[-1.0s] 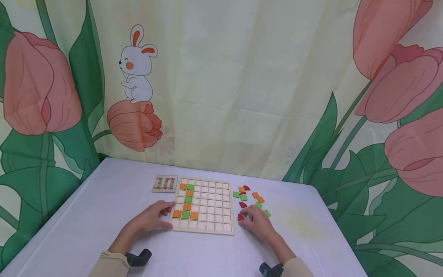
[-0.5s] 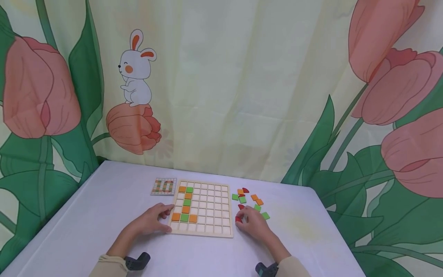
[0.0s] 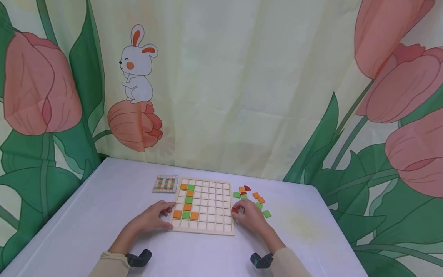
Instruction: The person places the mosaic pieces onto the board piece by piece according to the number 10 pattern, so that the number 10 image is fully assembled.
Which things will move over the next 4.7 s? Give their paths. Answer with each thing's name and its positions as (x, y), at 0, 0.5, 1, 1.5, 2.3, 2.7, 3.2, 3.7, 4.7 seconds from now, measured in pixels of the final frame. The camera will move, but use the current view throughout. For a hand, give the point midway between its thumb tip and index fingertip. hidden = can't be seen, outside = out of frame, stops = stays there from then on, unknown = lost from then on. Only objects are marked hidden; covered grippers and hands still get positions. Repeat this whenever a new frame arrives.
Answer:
red quarter-circle mosaic piece: (235, 210) (227, 200) (222, 192) stops
right hand: (234, 213) (226, 202) (220, 194) (220, 191) (218, 191) (220, 190) (230, 191) (244, 201) (259, 219)

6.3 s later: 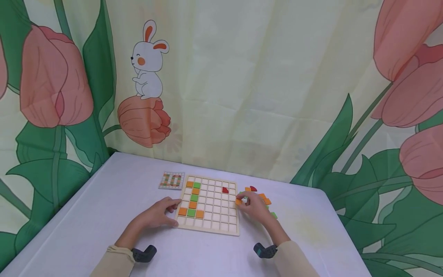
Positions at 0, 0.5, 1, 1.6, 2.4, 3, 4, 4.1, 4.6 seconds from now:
orange square mosaic piece: (239, 202) (229, 197) (223, 193) (219, 189) stops
right hand: (239, 203) (229, 196) (223, 194) (219, 192) (224, 190) (246, 193) (250, 208) (250, 207) (246, 206)

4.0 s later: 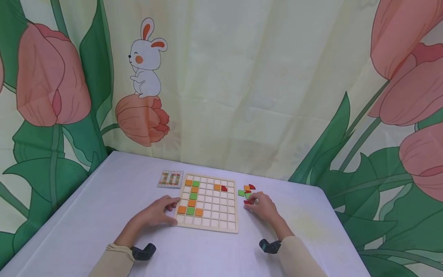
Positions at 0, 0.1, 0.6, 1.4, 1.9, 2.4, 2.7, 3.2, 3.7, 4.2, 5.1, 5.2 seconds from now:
red quarter-circle mosaic piece: (247, 202) (248, 202) (243, 202) (223, 193) (216, 189) (211, 187) stops
right hand: (248, 205) (248, 205) (245, 204) (224, 195) (216, 190) (212, 187) (211, 186) (212, 186) (216, 187) (225, 191) (239, 194) (240, 194)

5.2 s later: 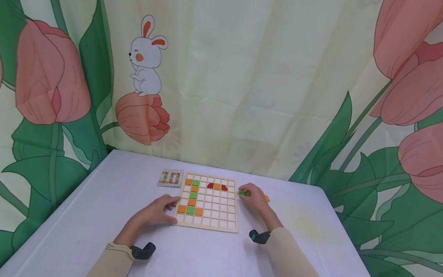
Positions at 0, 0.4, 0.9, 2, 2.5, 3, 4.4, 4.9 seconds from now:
green square mosaic piece: (242, 192) (242, 192) (241, 193) (226, 194) stops
right hand: (241, 194) (242, 193) (242, 194) (226, 195) (226, 196) (226, 195) (257, 205) (271, 210)

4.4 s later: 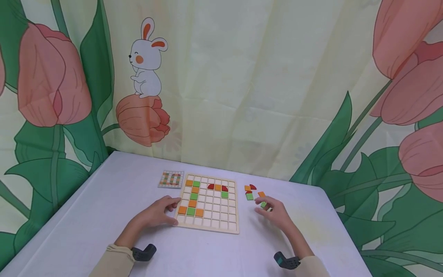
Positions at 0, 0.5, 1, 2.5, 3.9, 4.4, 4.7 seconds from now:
green square mosaic piece: hidden (271, 212) (273, 214) (255, 205) (227, 197) (219, 195) (216, 194)
right hand: (258, 206) (272, 210) (276, 214) (257, 206) (229, 197) (221, 196) (218, 194)

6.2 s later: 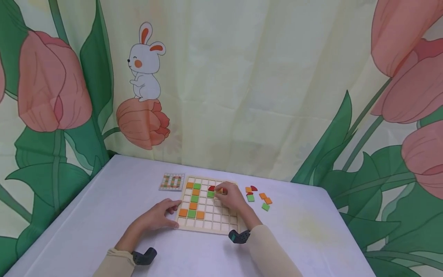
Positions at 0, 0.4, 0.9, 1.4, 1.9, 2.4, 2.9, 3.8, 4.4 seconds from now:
right hand: (216, 193) (228, 195) (245, 195) (257, 198) (261, 200) (266, 202) (271, 203) (269, 204) (262, 201)

